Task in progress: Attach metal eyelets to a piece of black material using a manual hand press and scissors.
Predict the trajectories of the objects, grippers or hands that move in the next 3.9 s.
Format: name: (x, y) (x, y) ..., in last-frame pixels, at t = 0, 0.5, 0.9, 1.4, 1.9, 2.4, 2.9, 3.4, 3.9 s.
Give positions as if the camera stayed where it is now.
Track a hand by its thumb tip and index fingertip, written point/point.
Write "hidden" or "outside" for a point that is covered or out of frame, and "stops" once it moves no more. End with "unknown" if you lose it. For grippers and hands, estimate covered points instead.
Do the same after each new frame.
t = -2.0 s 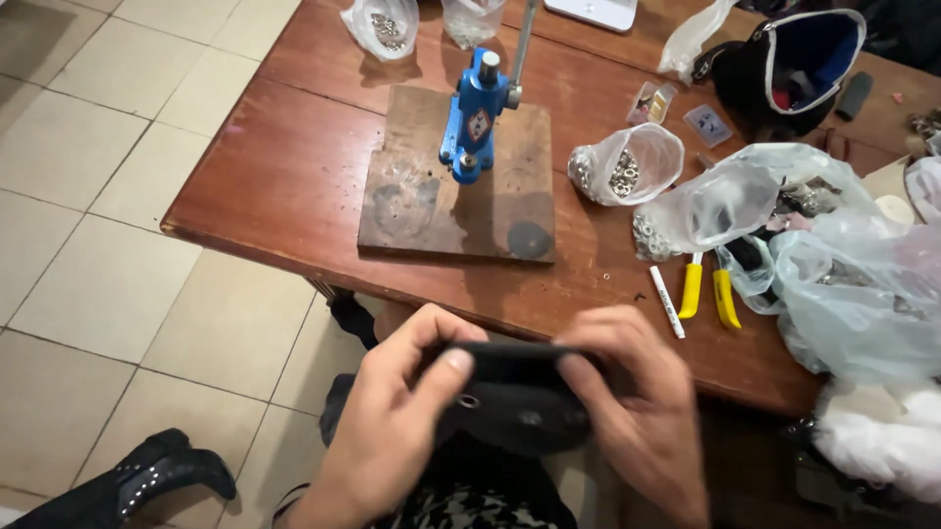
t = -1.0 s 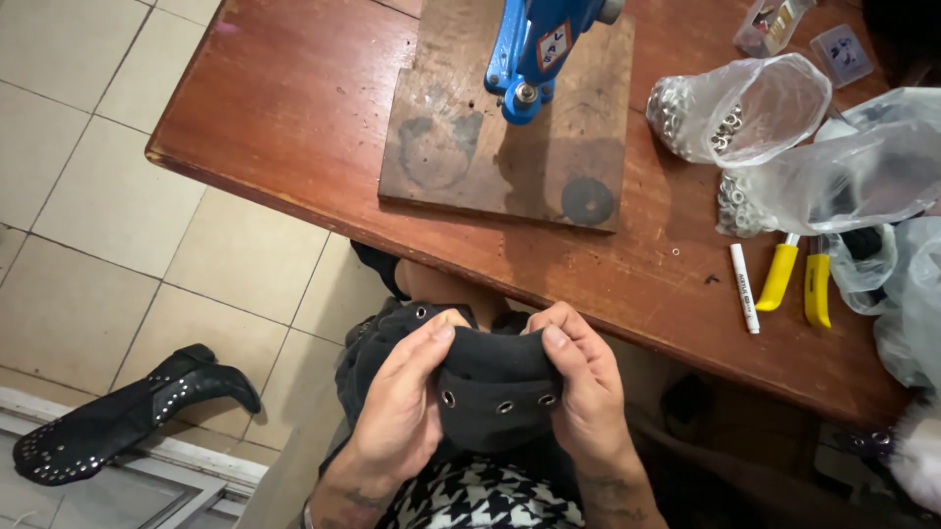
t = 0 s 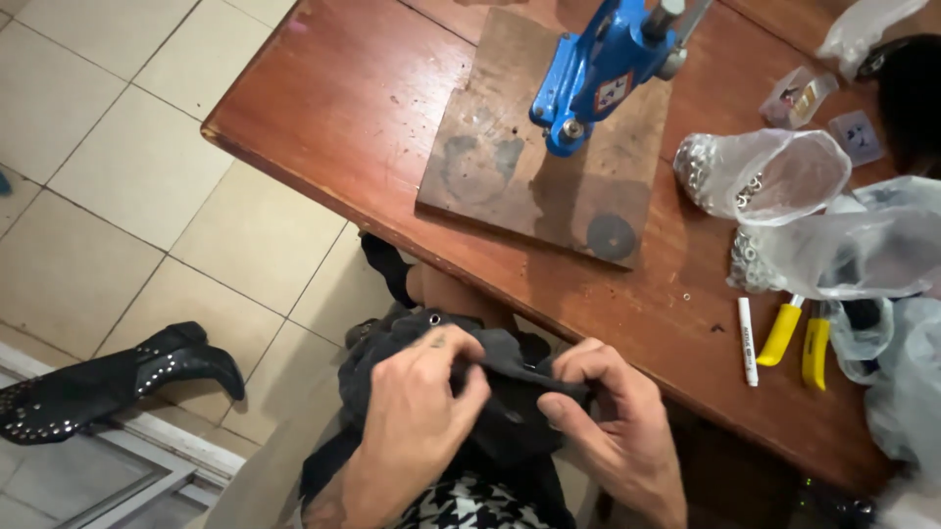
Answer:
black fabric with eyelets: (493, 397) (501, 384) (493, 376) (503, 387) (496, 393) (488, 394) (493, 381) stops
left hand: (480, 366)/(474, 347) (447, 352)/(448, 335) (449, 347)/(441, 312) (477, 351)/(476, 343) (483, 358)/(495, 330) (503, 354)/(506, 350) (503, 342)/(518, 342) (503, 343)/(516, 349) (504, 341)/(523, 338)
right hand: (544, 396)/(562, 386) (575, 347)/(582, 350) (549, 347)/(558, 342) (553, 351)/(554, 335) (542, 344)/(553, 347) (532, 356)/(541, 331) (536, 344)/(553, 322) (535, 345)/(554, 326) (538, 333)/(559, 317)

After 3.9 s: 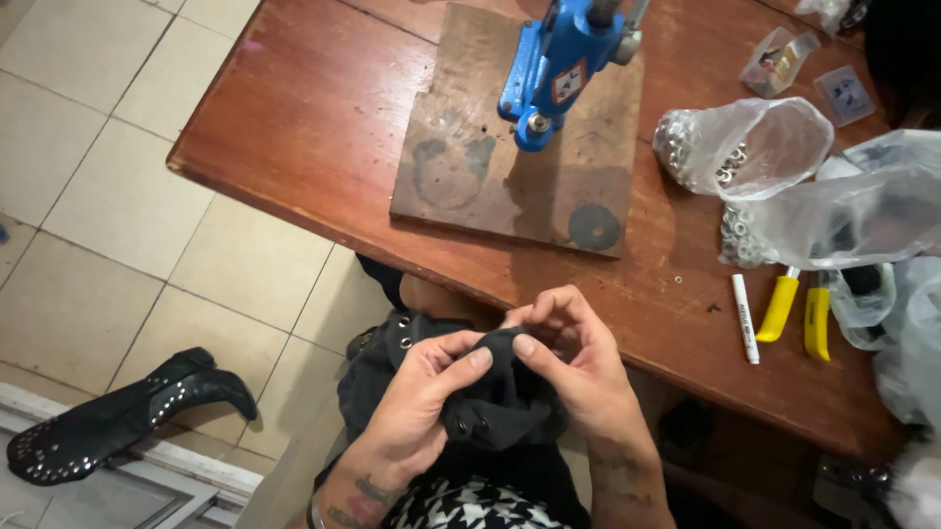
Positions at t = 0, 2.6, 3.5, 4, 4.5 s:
black fabric with eyelets: (478, 394) (458, 401) (459, 391) (489, 390) (492, 392)
left hand: (485, 355)/(506, 350) (513, 377)/(529, 364) (524, 393)/(532, 380) (514, 371)/(530, 367) (467, 373)/(488, 366)
right hand: (520, 345)/(540, 325) outside/(799, 480) (759, 479)/(763, 498) unknown

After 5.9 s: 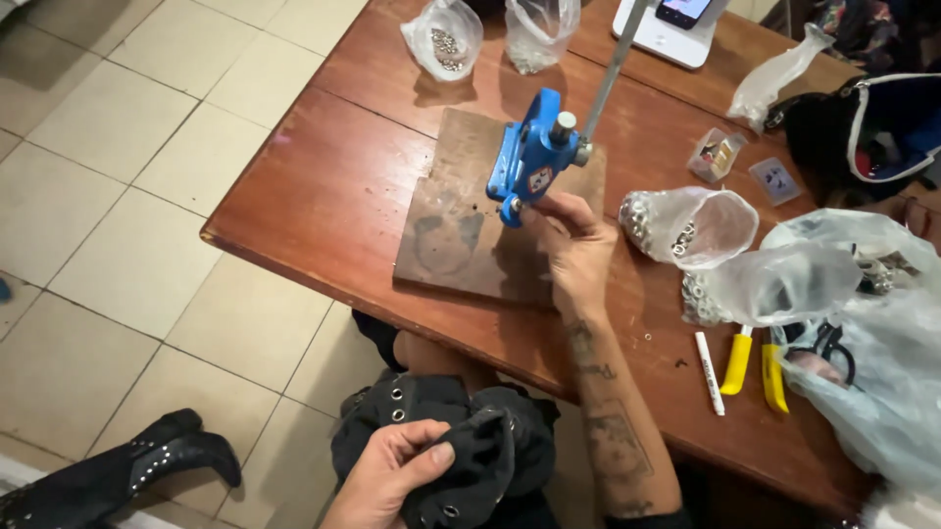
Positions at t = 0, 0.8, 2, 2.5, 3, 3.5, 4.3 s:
black fabric with eyelets: (448, 441) (463, 443) (475, 345) (467, 341) (477, 346) (469, 352) (488, 351)
left hand: (449, 450)/(465, 443) (494, 360)/(507, 365) (510, 200)/(505, 213) (509, 203)/(502, 199) (518, 208)/(519, 183) stops
right hand: (531, 217)/(539, 203) (531, 357)/(522, 358) (541, 203)/(540, 212) (536, 206)/(538, 213) (535, 202)/(538, 208) (537, 201)/(539, 205) (771, 278)/(773, 272)

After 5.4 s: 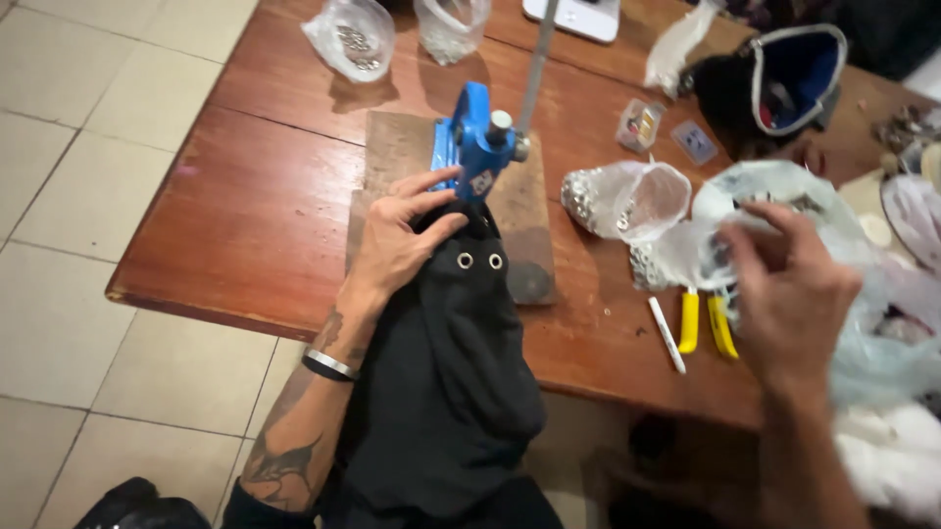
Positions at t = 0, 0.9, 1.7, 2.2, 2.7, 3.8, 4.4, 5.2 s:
black fabric with eyelets: (448, 375) (426, 388) (427, 384) (428, 385) (433, 379) (439, 372) stops
right hand: (722, 227)/(733, 213) (478, 218)/(488, 204) (466, 218)/(469, 202) stops

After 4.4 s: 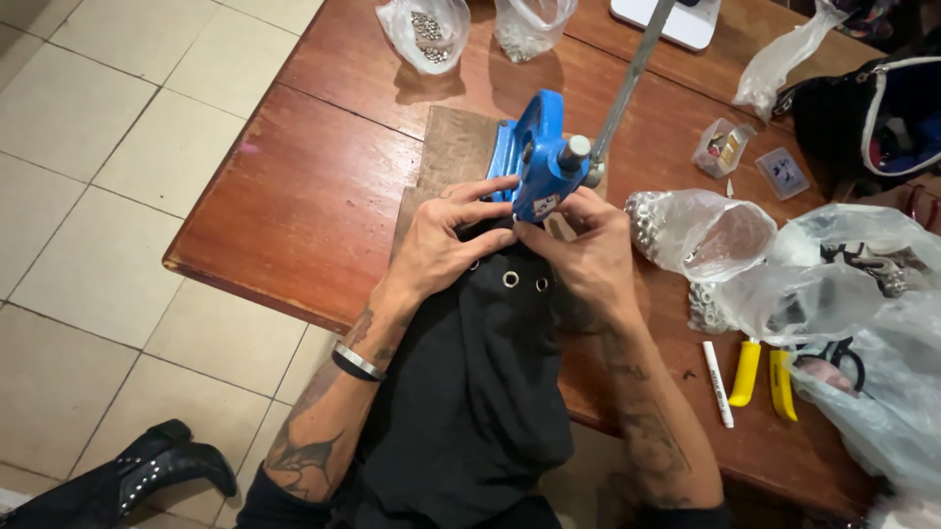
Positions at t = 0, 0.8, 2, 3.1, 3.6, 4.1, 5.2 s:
black fabric with eyelets: (473, 385) (473, 382) (475, 380) (475, 342) (474, 312) (486, 389) (470, 493)
metal lever of the blue hand press: (632, 76) (632, 76) (646, 44) (555, 334) (586, 285) hidden hidden
small metal eyelet: (516, 219) (516, 216) (521, 219) hidden hidden (519, 239) (499, 452)
left hand: (509, 240)/(517, 206) (509, 240)/(517, 205) outside (541, 409)/(519, 417) (593, 451)/(565, 448) unknown
right hand: (524, 229)/(528, 210) (524, 226)/(528, 205) (527, 227)/(533, 211) (517, 272)/(530, 257) (533, 257)/(548, 228) (542, 256)/(542, 232) (550, 474)/(566, 472)

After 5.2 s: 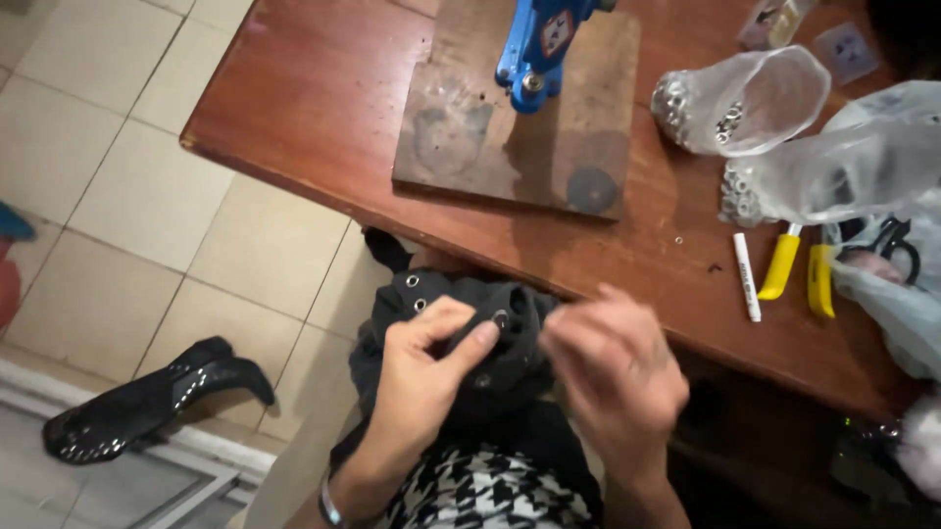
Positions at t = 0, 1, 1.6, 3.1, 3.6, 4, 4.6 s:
black fabric with eyelets: (470, 353) (477, 353) (476, 355) (445, 336) (441, 337) (454, 342) (473, 340)
small metal eyelet: (500, 316) hidden (504, 374) hidden hidden hidden hidden
left hand: (494, 332)/(499, 331) (505, 376)/(510, 368) (429, 381)/(430, 368) (478, 342)/(485, 347) (472, 335)/(488, 332) (459, 318)/(483, 313) (434, 327)/(456, 312)
right hand: (546, 322)/(560, 313) (733, 363)/(777, 353) (548, 383)/(543, 373) (515, 341)/(510, 339) (507, 332)/(497, 336) (516, 303)/(509, 296) (755, 88)/(757, 82)

